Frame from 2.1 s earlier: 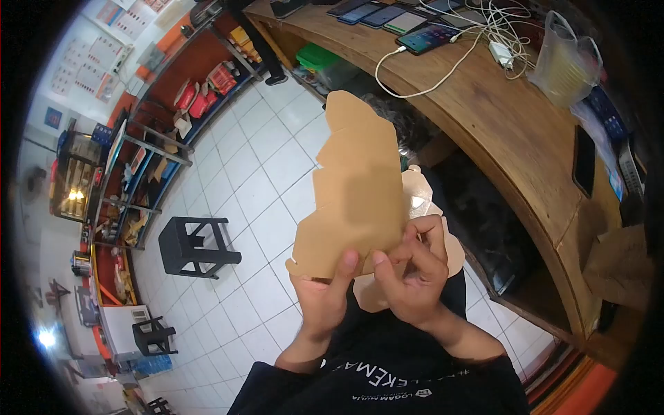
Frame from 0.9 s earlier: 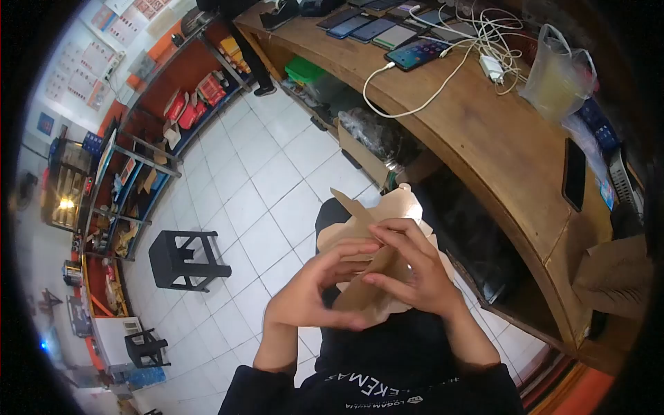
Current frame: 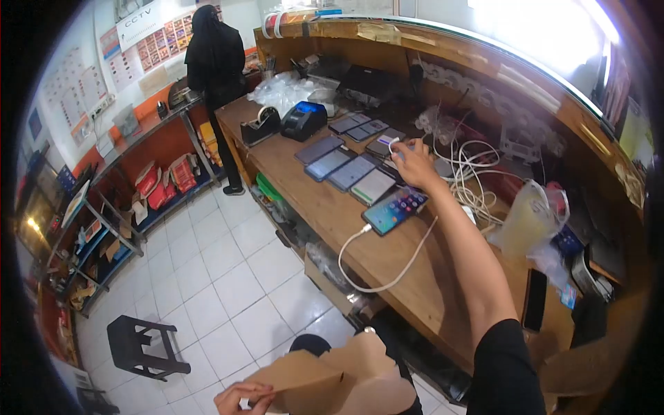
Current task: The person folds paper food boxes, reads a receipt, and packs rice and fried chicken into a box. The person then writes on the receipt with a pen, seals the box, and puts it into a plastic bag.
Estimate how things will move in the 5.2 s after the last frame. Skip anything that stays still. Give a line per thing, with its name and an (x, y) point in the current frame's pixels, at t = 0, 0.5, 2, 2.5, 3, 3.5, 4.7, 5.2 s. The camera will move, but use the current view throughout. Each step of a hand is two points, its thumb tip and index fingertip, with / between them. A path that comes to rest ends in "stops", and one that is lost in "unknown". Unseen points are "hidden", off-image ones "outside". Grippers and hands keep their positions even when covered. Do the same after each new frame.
brown paper food box: (296, 382) hidden (277, 408) (276, 408) (294, 394) (294, 384) outside outside

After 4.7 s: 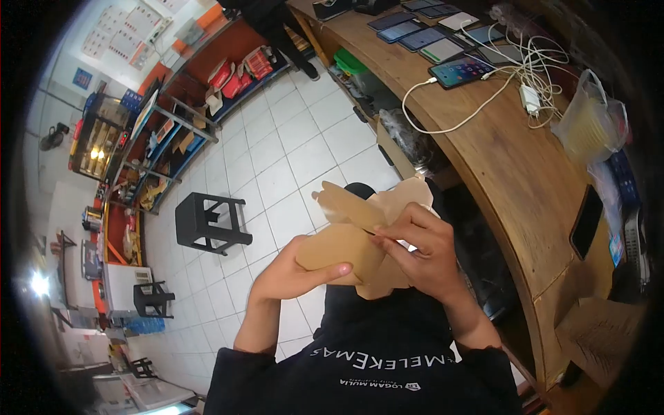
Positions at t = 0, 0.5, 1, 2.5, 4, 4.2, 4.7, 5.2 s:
brown paper food box: (348, 239) (350, 263) (342, 260) (364, 251) (336, 329) (306, 308) (338, 48) hidden
flat brown paper box blank: (403, 213) (403, 213) (403, 213) (403, 213) (403, 213) (401, 247) (488, 177) (564, 172)
left hand: (349, 268)/(351, 252) (353, 274)/(358, 261) (360, 259)/(363, 237) (387, 289)/(382, 267) (345, 338)/(334, 313) (311, 316)/(298, 297) (345, 103)/(375, 69) unknown
right hand: (382, 244)/(378, 229) (387, 271)/(368, 265) (379, 269)/(372, 246) (398, 276)/(399, 263) (430, 303)/(439, 287) (443, 255)/(456, 241) (534, 206)/(537, 203) unknown

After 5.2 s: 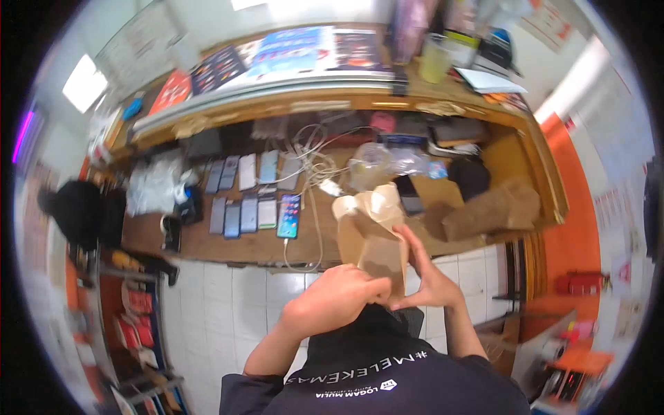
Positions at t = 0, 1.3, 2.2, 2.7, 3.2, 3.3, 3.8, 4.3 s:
brown paper food box: (371, 249) (527, 207) (519, 205) (519, 202) (524, 204) (523, 204) (524, 206) (527, 195)
stack of folded brown boxes: (488, 211) (478, 206) (467, 210) (469, 210) (482, 215) (483, 215) (492, 210) (469, 204)
left hand: (366, 301)/(374, 296) (519, 219)/(519, 169) (517, 223)/(518, 179) (523, 215)/(524, 170) (517, 216)/(524, 171) (516, 217)/(524, 170) (515, 208)/(517, 177) (533, 190)/(527, 172)
right hand: (391, 307)/(401, 229) (536, 224)/(548, 186) (539, 221)/(540, 180) (535, 215)/(539, 176) (550, 199)/(551, 177) (551, 201)/(549, 180) (552, 197)/(549, 176) (546, 196)/(549, 176)

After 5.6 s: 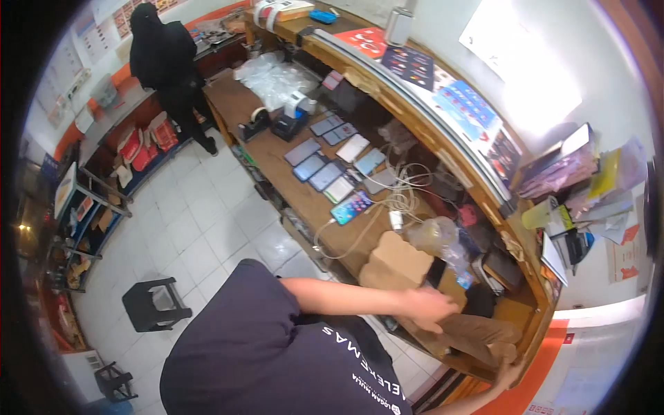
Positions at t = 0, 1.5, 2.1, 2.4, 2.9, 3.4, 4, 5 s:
short white receipt: (298, 103) (282, 73) (245, 57) (222, 47) (214, 33) (248, 33) (284, 50) (73, 139)
long white receipt: (301, 101) (280, 61) (248, 47) (224, 46) (215, 30) (257, 16) (306, 7) hidden
left hand: (434, 332)/(454, 311) (196, 221)/(193, 226) (248, 100)/(254, 100) (229, 86)/(233, 88) (231, 69)/(233, 74) (263, 67)/(264, 73) (291, 77)/(292, 83) (86, 147)/(83, 140)
right hand: (510, 358)/(524, 355) (286, 119)/(292, 118) (238, 107)/(243, 108) (234, 86)/(239, 88) (230, 68)/(233, 69) (275, 65)/(277, 64) (338, 52)/(340, 46) (96, 136)/(95, 133)

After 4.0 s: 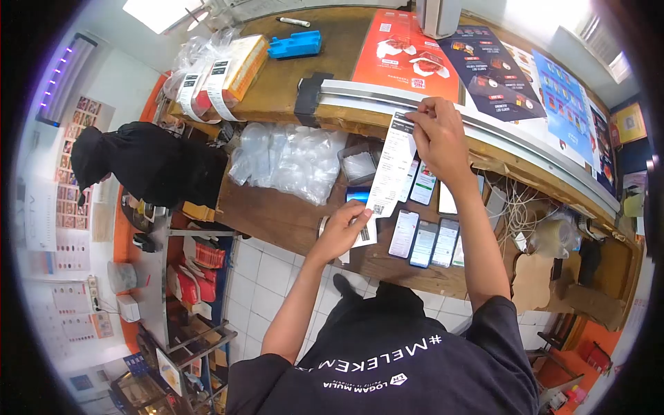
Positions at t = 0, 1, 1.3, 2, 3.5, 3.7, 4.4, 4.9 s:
short white receipt: (363, 232) (180, 409) outside outside outside stops
left hand: (368, 213)/(370, 212) (192, 395)/(181, 392) outside outside outside outside outside outside
right hand: (418, 129)/(413, 115) (189, 383)/(183, 379) (182, 414)/outside outside outside outside outside outside

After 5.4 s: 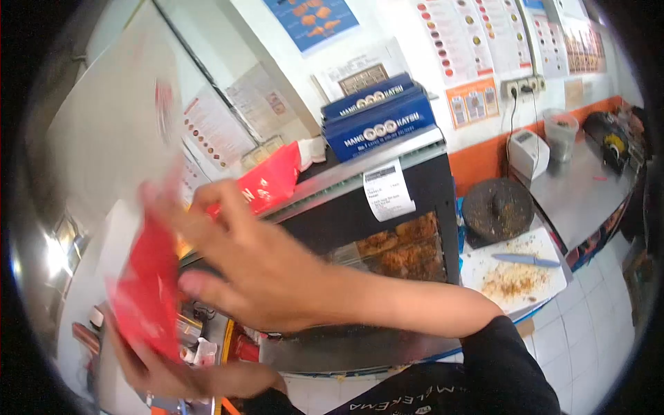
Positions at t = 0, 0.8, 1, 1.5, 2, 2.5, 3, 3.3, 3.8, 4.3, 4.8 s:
red Si Paman food box: (145, 265) (213, 399) (225, 389) (215, 413) outside (183, 403) (188, 412) outside (190, 413) stops
grey cooler box lid: (145, 374) (145, 374) (145, 374) (145, 374) (145, 374) (145, 374) (145, 374) (145, 374) (144, 371) (141, 371) (127, 363)
left hand: (118, 314)/(93, 295) (206, 396)/(196, 383) (218, 410)/(210, 399) outside/(225, 411) outside (197, 406)/(199, 403) outside outside (147, 389)/(138, 382) (137, 382)/(129, 378) (114, 367)/(113, 369)
right hand: (195, 281)/(167, 194) (233, 402)/(210, 381) (240, 379)/(235, 364) outside/(216, 404) outside (198, 405)/(184, 389) (190, 398)/(194, 397) (204, 410)/(204, 409) (185, 400)/(186, 399) (151, 378)/(152, 376) (156, 375)/(155, 375)

